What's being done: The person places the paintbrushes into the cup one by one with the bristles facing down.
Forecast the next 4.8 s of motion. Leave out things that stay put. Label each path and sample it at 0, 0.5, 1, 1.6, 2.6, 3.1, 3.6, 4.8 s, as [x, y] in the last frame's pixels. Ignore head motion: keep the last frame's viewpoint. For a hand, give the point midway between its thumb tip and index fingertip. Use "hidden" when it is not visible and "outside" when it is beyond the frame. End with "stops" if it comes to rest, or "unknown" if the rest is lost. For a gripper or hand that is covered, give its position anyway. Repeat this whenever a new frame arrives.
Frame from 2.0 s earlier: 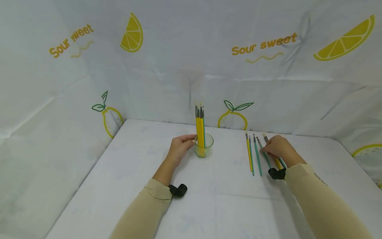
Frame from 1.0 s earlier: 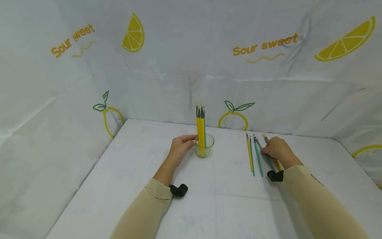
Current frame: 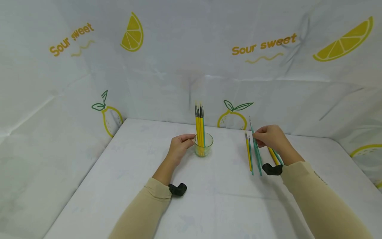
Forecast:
thin teal paintbrush: [255, 141] [243, 124] [224, 112] [210, 125] [205, 130] stops
right hand: [259, 137] [247, 120] [229, 110] [215, 122] [209, 127] [213, 126] [247, 124] [281, 149]

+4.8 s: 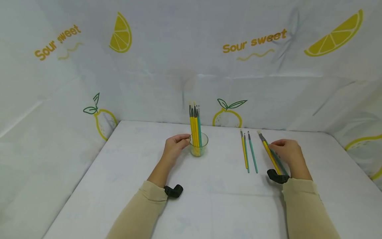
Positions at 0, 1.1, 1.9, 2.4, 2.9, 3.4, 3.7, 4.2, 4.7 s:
thick yellow paintbrush: [270, 155] [269, 155] [270, 151] [271, 142] [268, 133] [268, 129] [267, 128] [260, 125] [239, 127]
right hand: [276, 146] [272, 151] [273, 147] [273, 136] [273, 131] [273, 128] [271, 128] [262, 128] [242, 128]

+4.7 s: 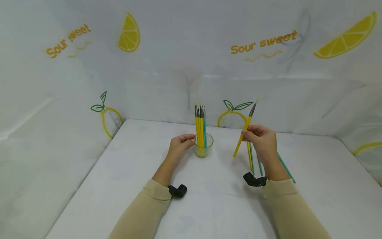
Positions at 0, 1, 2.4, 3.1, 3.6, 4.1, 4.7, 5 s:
thick yellow paintbrush: [245, 128] [211, 122] [207, 128] stops
right hand: [248, 129] [215, 123] [211, 129] [228, 126] [254, 126] [264, 140] [263, 150] [263, 152]

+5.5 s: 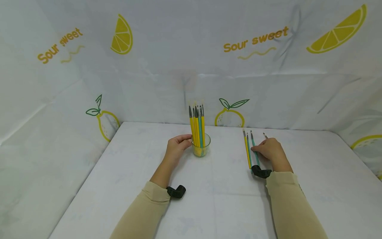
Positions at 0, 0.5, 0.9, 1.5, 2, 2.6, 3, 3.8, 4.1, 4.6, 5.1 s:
teal paintbrush: [256, 153] [257, 150] [255, 140] [255, 130] [250, 123] [230, 117] [214, 115] [206, 127] stops
right hand: [260, 151] [261, 149] [260, 141] [260, 133] [253, 127] [233, 121] [217, 119] [209, 130] [209, 130] [209, 131] [217, 127]

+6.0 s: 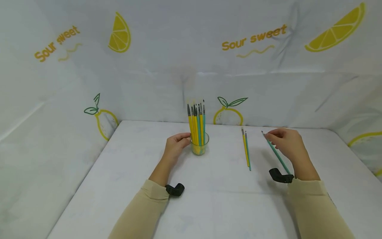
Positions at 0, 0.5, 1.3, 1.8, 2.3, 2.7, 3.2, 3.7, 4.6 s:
fine-tipped teal paintbrush: [248, 151] [248, 151] [248, 151] [252, 154] [256, 155] [255, 148] [245, 132] [235, 134] [236, 131]
right hand: [270, 135] [258, 148] [256, 155] [258, 156] [261, 158] [259, 149] [249, 132] [239, 131] [242, 127]

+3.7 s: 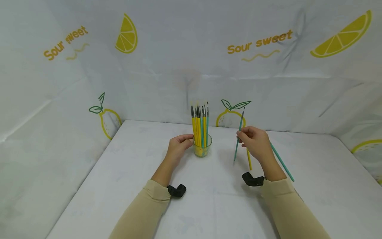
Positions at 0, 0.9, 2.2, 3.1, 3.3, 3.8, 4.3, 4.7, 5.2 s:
fine-tipped teal paintbrush: [239, 136] [240, 134] [217, 121] [210, 127] stops
right hand: [243, 133] [245, 130] [222, 117] [215, 124] [215, 125] [213, 126] [219, 126] [241, 126] [255, 133]

